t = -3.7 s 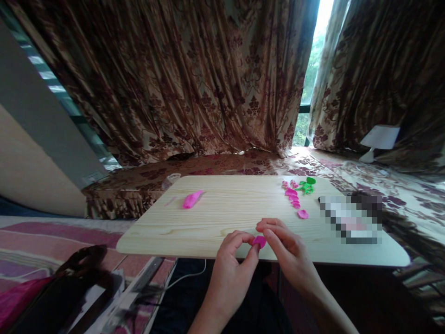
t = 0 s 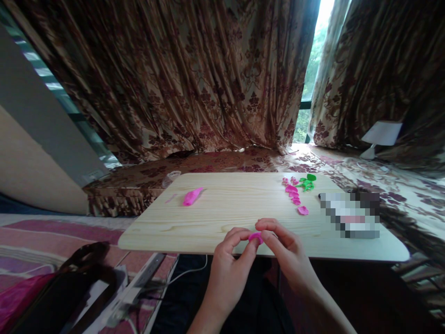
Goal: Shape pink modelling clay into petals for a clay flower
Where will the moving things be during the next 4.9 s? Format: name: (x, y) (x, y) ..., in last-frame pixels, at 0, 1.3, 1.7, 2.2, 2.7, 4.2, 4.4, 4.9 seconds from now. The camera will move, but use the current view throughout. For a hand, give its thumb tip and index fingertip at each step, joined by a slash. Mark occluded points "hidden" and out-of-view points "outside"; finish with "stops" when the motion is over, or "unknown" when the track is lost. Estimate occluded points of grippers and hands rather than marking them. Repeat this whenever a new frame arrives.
right hand: (262, 234)/(258, 234) (263, 228)/(259, 232) (269, 225)/(261, 230) (264, 230)/(260, 235) (265, 228)/(260, 230) (264, 230)/(259, 230) (265, 225)/(260, 230) (268, 224)/(262, 227)

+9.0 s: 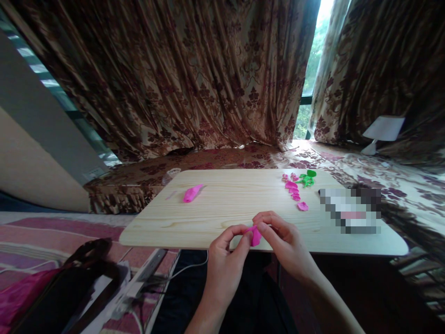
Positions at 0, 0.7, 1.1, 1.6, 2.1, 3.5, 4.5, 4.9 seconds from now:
pink clay petal: (254, 236) (253, 236) (253, 239) (254, 238) (254, 233) (245, 233) (248, 236) (249, 237)
right hand: (260, 227)/(257, 233) (258, 234)/(254, 237) (259, 237)/(254, 240) (261, 234)/(257, 239) (261, 224)/(256, 229) (259, 231)/(257, 239) stops

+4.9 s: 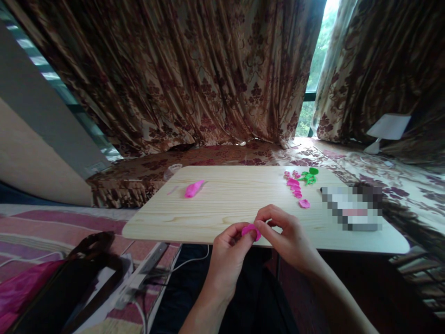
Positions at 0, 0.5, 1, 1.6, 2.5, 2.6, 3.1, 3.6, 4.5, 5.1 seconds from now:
pink clay petal: (252, 232) (249, 225) (249, 226) (250, 229) (250, 235) (248, 231) (260, 226) (296, 210) (306, 216) (309, 213)
left hand: (256, 230)/(257, 229) (253, 228)/(255, 223) (253, 230)/(253, 225) (252, 230)/(253, 226) (253, 231)/(254, 229) (252, 230)/(253, 228) (261, 223)/(263, 221) (296, 196)/(298, 200) (297, 202)/(302, 203) (307, 208)/(311, 211)
right hand: (260, 223)/(257, 229) (263, 218)/(258, 222) (261, 223)/(257, 228) (264, 220)/(259, 228) (262, 229)/(261, 235) (263, 225)/(261, 232) (269, 224)/(267, 227) (309, 199)/(305, 196) (315, 206)/(310, 204) (318, 202)/(314, 204)

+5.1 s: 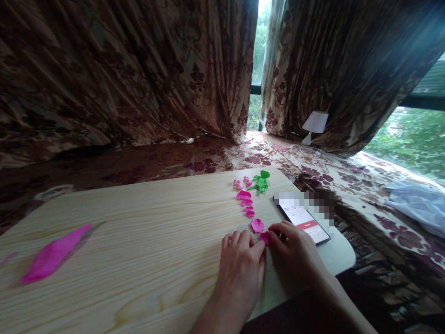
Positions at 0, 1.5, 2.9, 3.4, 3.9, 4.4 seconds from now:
large lump of pink clay: (56, 254) (35, 256) (153, 219) (160, 205) (172, 219) (163, 202)
left hand: (261, 252)/(267, 253) (14, 276)/(19, 262) (159, 200)/(158, 226) (163, 201)/(164, 194) (178, 202)/(184, 214) (173, 205)/(174, 190)
right hand: (273, 233)/(269, 234) (184, 298)/(175, 291) (148, 218)/(154, 209) (176, 194)/(176, 196) (177, 195)/(178, 203) (177, 194)/(173, 194)

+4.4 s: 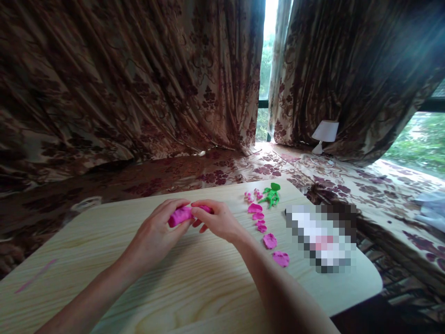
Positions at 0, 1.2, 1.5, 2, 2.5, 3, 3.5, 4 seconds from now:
large lump of pink clay: (181, 215) (172, 221) (152, 222) (129, 231) (109, 255) stops
small piece of pink clay: hidden (197, 214) (204, 205) (205, 218) (181, 229) (173, 226) (148, 231) hidden
left hand: (190, 218)/(191, 204) (180, 223)/(182, 209) (160, 221)/(159, 212) (136, 228)/(138, 233) (176, 206)/(198, 216) (145, 209)/(175, 202) (137, 207)/(168, 196) unknown
right hand: (193, 207)/(190, 207) (184, 211)/(180, 213) (201, 199)/(198, 200) (200, 200)/(198, 205) (183, 215)/(177, 212) (175, 231)/(169, 210) (158, 246)/(148, 219) (155, 244)/(144, 218)

